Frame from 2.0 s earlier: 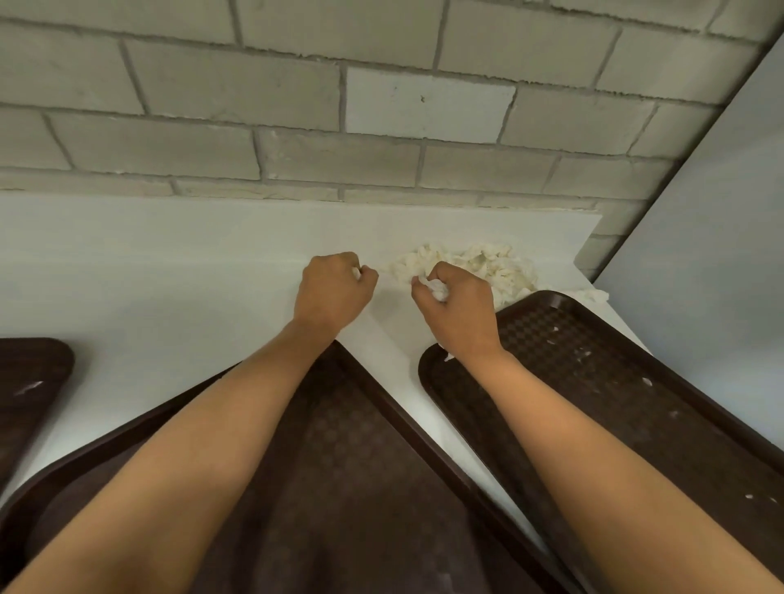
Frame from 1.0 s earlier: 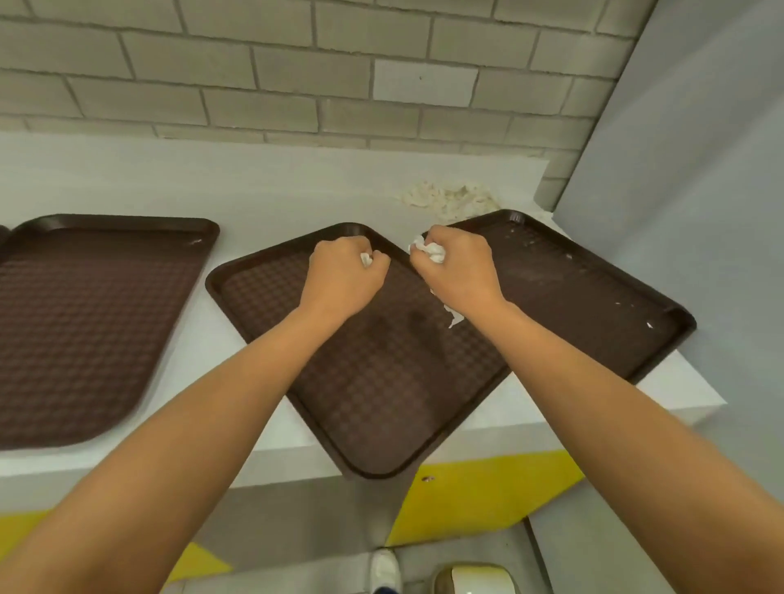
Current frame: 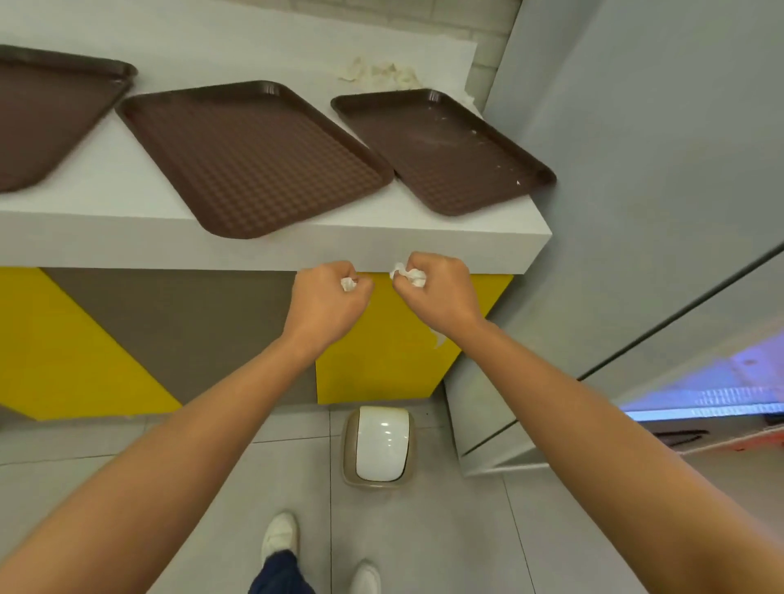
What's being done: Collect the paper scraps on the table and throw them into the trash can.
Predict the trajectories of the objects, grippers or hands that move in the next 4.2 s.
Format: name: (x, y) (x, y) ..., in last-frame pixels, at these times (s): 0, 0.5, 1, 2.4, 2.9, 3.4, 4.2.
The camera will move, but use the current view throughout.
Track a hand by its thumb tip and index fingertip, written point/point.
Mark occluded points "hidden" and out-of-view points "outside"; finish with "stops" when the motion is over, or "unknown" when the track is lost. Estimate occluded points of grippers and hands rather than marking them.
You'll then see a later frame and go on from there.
small wad of white paper scraps: (348, 284) (355, 356) (333, 421) (338, 470) (376, 466) (381, 472) hidden
crumpled white paper scraps: (410, 276) (412, 345) (397, 421) (386, 492) (385, 483) (387, 480) hidden
white trash can swing lid: (382, 443) (382, 443) (382, 443) (383, 423) (380, 421) (382, 422) (374, 431)
left hand: (359, 275)/(350, 295) (363, 351)/(360, 367) (339, 416)/(339, 429) (344, 462)/(345, 475) (378, 454)/(376, 464) (381, 455)/(379, 459) (366, 457)/(365, 461)
right hand: (397, 274)/(413, 287) (401, 344)/(413, 356) (388, 416)/(393, 416) (382, 460)/(386, 457) (395, 462)/(395, 460) (394, 461)/(393, 459) (389, 456)/(388, 461)

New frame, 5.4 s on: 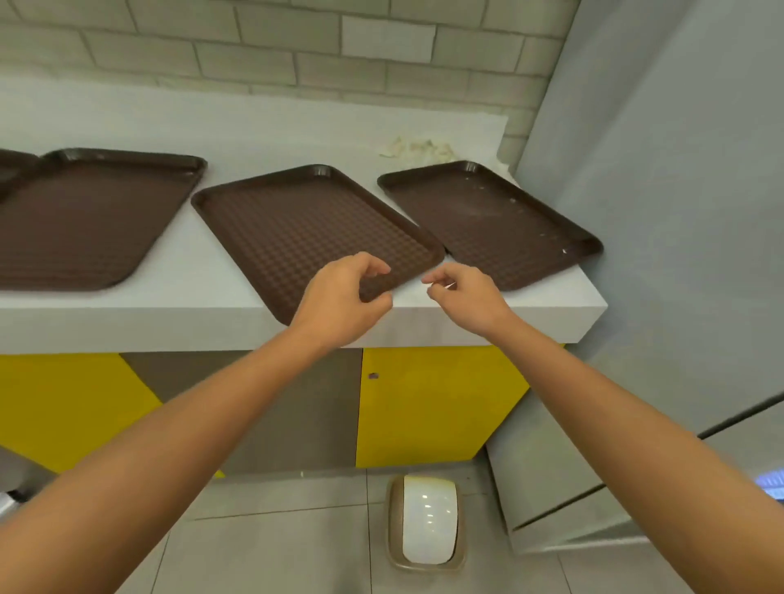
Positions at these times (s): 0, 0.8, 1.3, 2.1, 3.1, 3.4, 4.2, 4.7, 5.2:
twisted white paper scraps: (399, 148) (399, 148) (399, 148) (399, 148) (399, 148) (399, 148) (408, 152) (393, 133) (367, 133)
crumpled white paper scraps: (432, 152) (432, 152) (432, 152) (432, 152) (417, 148) (432, 139) (441, 154) (434, 145) (406, 134)
left hand: (391, 290)/(388, 265) (357, 172)/(356, 160) (354, 151)/(351, 140) (370, 147)/(367, 139) (376, 147)/(373, 139) (392, 139)/(386, 121) (402, 147)/(396, 146) (390, 120)/(388, 123) (362, 114)/(361, 119)
right hand: (430, 285)/(421, 280) (403, 179)/(401, 174) (398, 163)/(401, 158) (399, 155)/(426, 143) (404, 127)/(412, 132) (422, 119)/(428, 128) (429, 136)/(435, 144) (422, 126)/(429, 136) (398, 118)/(404, 126)

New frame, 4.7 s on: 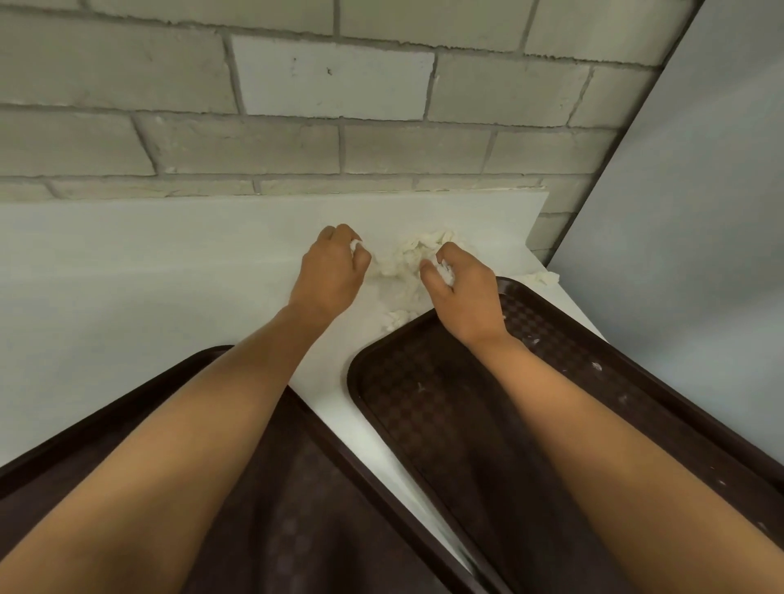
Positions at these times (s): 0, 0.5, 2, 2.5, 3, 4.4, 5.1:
twisted white paper scraps: (364, 251) (312, 294) hidden outside outside outside outside
crumpled white paper scraps: (440, 268) (395, 278) outside outside outside outside hidden
left hand: (357, 241)/(353, 240) (298, 275)/(299, 273) unknown
right hand: (425, 259)/(442, 280) (384, 281)/(401, 301) unknown

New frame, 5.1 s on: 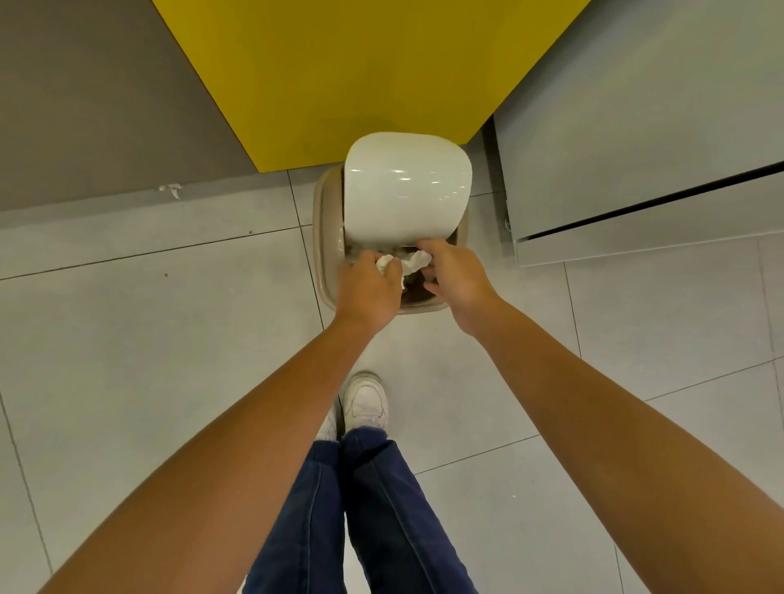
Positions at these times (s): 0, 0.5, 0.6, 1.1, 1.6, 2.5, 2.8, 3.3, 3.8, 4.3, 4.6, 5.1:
white trash can swing lid: (405, 187) (404, 187) (405, 189) (406, 187) (402, 221) stops
left hand: (392, 254)/(387, 260) (383, 259)/(386, 263) (385, 265)/(386, 264) (386, 264)/(379, 249) (395, 291)/(405, 284) unknown
right hand: (422, 248)/(412, 254) (433, 248)/(421, 260) (435, 250)/(425, 261) (435, 249)/(428, 262) (437, 267)/(426, 275) unknown

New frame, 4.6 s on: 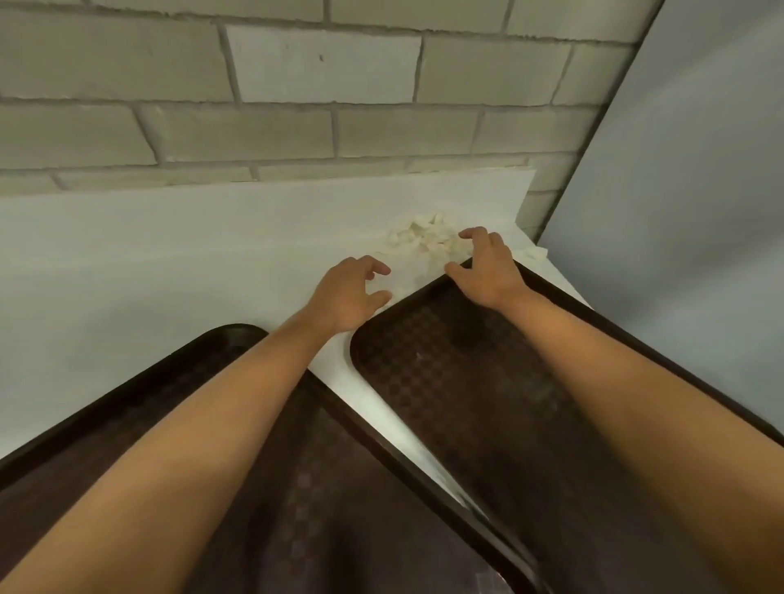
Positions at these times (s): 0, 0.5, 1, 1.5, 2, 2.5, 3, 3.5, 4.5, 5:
small white paper scrap: hidden (402, 293) (370, 280) (355, 271) (364, 269) (344, 384) outside outside outside outside
ragged bunch of white paper scraps: (435, 239) (419, 236) (412, 231) (411, 218) (421, 238) (436, 363) outside outside outside outside
left hand: (392, 292)/(387, 269) (396, 293)/(397, 288) (387, 276)/(379, 280) (368, 267)/(361, 267) (366, 272)/(357, 272) (343, 395)/(332, 393) outside outside outside outside
right hand: (446, 262)/(460, 234) (413, 248)/(430, 218) (426, 233)/(431, 223) (413, 215)/(415, 214) (422, 232)/(426, 234) (431, 355)/(445, 369) outside outside outside outside

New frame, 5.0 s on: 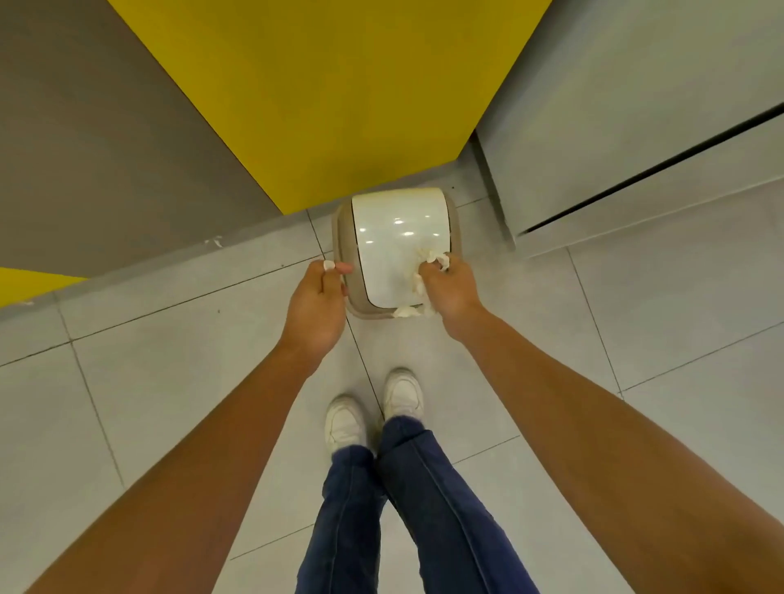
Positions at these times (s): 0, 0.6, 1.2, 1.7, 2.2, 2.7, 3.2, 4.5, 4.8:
small white paper scrap: (328, 265) (324, 282) (379, 287) hidden hidden hidden hidden hidden hidden
ragged bunch of white paper scraps: (429, 273) (392, 281) (409, 280) (409, 280) hidden hidden hidden hidden hidden
white trash can swing lid: (401, 245) (407, 211) (400, 222) (398, 217) (401, 228) (407, 269) (407, 269) hidden hidden
left hand: (326, 264)/(350, 265) (324, 281)/(343, 280) (381, 287)/(391, 280) (400, 285)/(399, 280) (392, 290)/(399, 292) (381, 197)/(375, 160) unknown
right hand: (423, 272)/(421, 279) (406, 264)/(402, 262) (407, 268)/(409, 264) (415, 265)/(412, 267) (413, 265)/(415, 269) (438, 158)/(418, 169) unknown

